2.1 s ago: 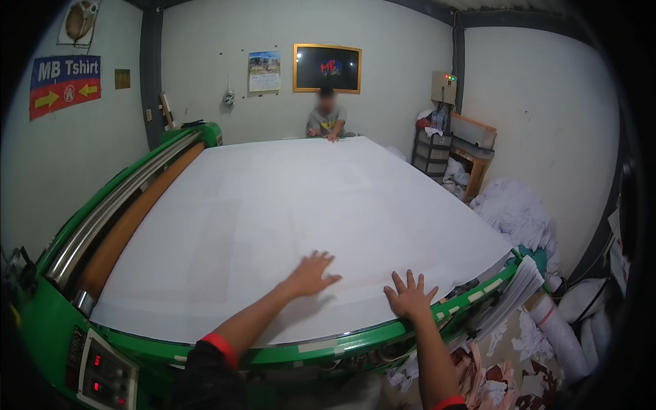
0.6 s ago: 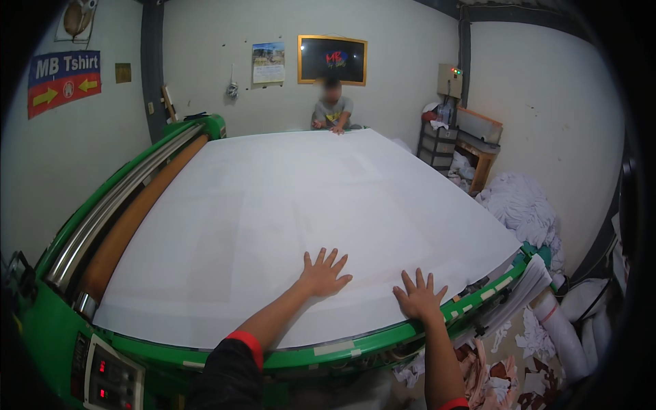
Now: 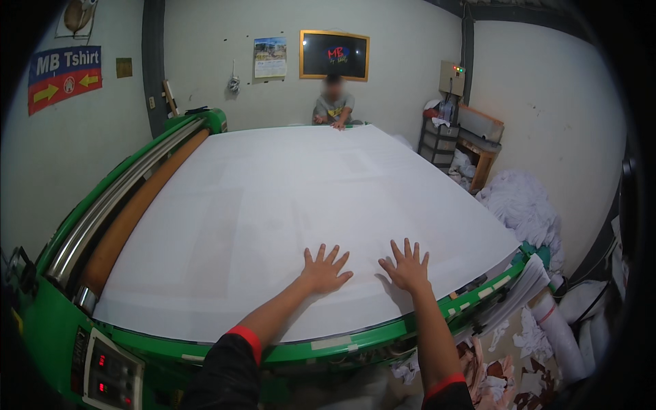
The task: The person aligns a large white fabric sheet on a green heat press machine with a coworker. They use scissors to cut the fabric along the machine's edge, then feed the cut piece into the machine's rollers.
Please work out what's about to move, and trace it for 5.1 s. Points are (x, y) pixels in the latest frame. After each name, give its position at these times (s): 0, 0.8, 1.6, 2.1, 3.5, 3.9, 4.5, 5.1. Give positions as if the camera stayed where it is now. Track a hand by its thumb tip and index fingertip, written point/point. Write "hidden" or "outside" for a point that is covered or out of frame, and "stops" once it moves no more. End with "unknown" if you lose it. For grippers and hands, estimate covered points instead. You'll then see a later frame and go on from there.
left hand: (353, 276)/(348, 254) (398, 291)/(396, 266) unknown
right hand: (380, 265)/(396, 246) (402, 271)/(414, 258) unknown

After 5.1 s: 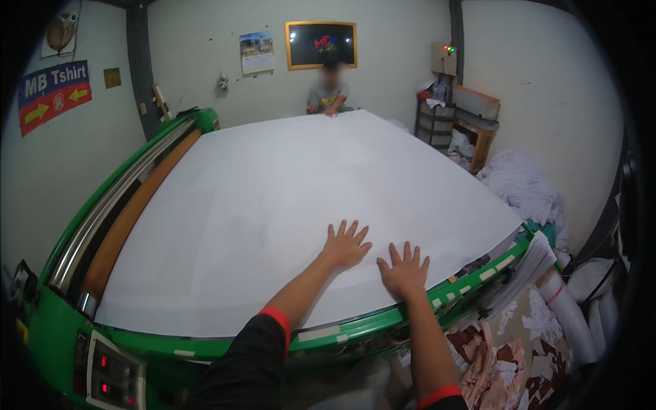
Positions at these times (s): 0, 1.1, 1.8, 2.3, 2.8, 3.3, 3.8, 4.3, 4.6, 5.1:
large white fabric sheet: (305, 203) (269, 213) (263, 213) (258, 214) (258, 225) (260, 205) (264, 209) (265, 214) (281, 205) (285, 205)
left hand: (369, 246)/(366, 227) (395, 247)/(392, 231) (380, 244)/(375, 222) (180, 225)/(162, 224) (187, 214)/(170, 210) (185, 213)/(170, 212) (149, 202)/(148, 204) (101, 347)/(110, 358) outside/(197, 407) (256, 403)/(253, 382)
right hand: (381, 260)/(395, 245) (396, 239)/(404, 228) (389, 239)/(400, 228) (395, 247)/(404, 233) unknown

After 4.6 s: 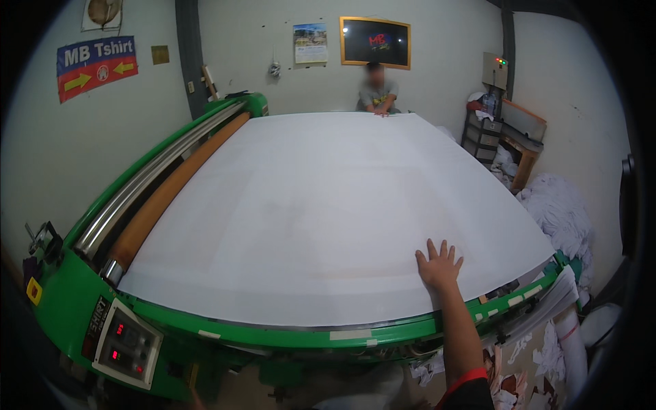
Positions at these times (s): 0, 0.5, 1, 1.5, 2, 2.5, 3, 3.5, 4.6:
left hand: (225, 405)/(204, 384) (268, 391)/(269, 370) (282, 401)/(297, 386) outside/(301, 405) outside outside outside (321, 258)/(309, 235) (410, 302)/(407, 272)

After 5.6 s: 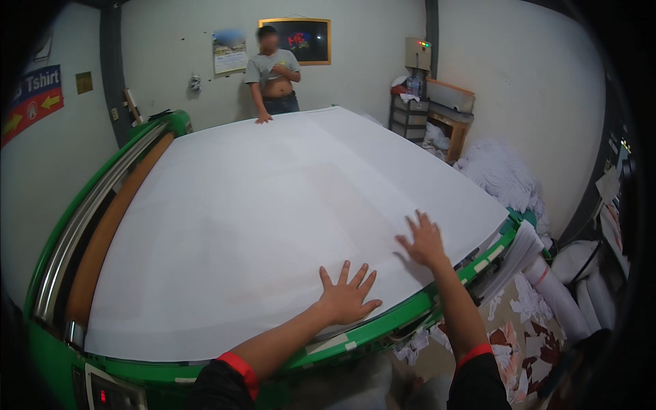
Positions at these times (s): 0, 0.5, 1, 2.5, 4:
large white fabric sheet: (282, 213) (231, 229) (259, 211) (337, 234) (328, 216)
left hand: (378, 303)/(370, 272) (382, 320)/(386, 279) (315, 312)/(317, 281) (373, 290)/(375, 267) (393, 281)/(385, 254)
right hand: (402, 237)/(413, 217) (398, 247)/(410, 227) (382, 251)/(398, 230) (424, 263)/(439, 246) outside/(405, 409)

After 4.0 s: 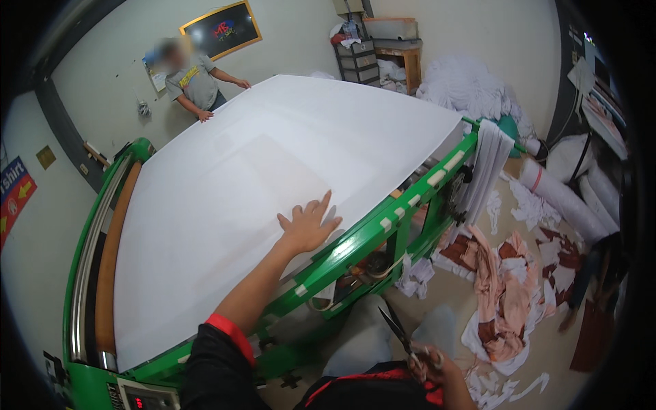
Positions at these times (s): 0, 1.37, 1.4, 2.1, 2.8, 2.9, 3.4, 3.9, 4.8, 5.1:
large white fabric sheet: (256, 179) (250, 153) (251, 151) (247, 160) (240, 164) (240, 163) (237, 166) (231, 162) (222, 165) (226, 166)
large metal scissors: (403, 338) (416, 228) (415, 227) (397, 212) (383, 201) (374, 192) (354, 180) (334, 171) (304, 153) (293, 147)
left hand: (338, 220)/(327, 196) (379, 239)/(341, 213) (380, 238)/(343, 212) (385, 239)/(351, 212) (382, 229)/(352, 207) (383, 230)/(353, 204) (387, 236)/(354, 208) (369, 218)/(340, 201) (380, 236)/(339, 210) (379, 241)/(340, 217)
right hand: (436, 350)/(406, 350) (432, 247)/(424, 238) (432, 247)/(424, 237) (413, 228)/(409, 224) (390, 209)/(390, 208) (383, 202)/(385, 203) (356, 185)/(359, 190) (333, 176)/(338, 183) (297, 151)/(303, 161) (283, 146)/(292, 156)

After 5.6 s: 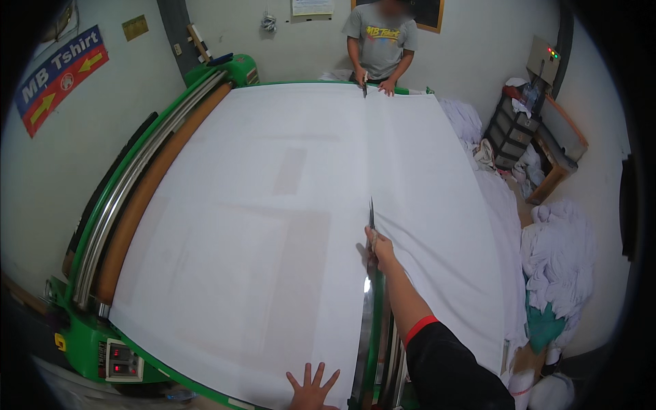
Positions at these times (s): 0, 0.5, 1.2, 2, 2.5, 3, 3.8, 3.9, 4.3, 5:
large white fabric sheet: (287, 220) (284, 213) (280, 205) (277, 216) (257, 204) (233, 236) (210, 271) (207, 270) (207, 267) (209, 256)
large metal scissors: (372, 225) (373, 197) (369, 176) (370, 154) (374, 291) (353, 339) (358, 364) (358, 364) (358, 364) hidden
right hand: (365, 226)/(366, 237) (369, 199)/(368, 209) (366, 173)/(369, 187) (365, 151)/(372, 160) (368, 314)/(385, 292) (350, 373)/(358, 343) (308, 360)/(310, 310) (311, 362)/(311, 310) (314, 367)/(313, 312) (314, 366)/(316, 311)

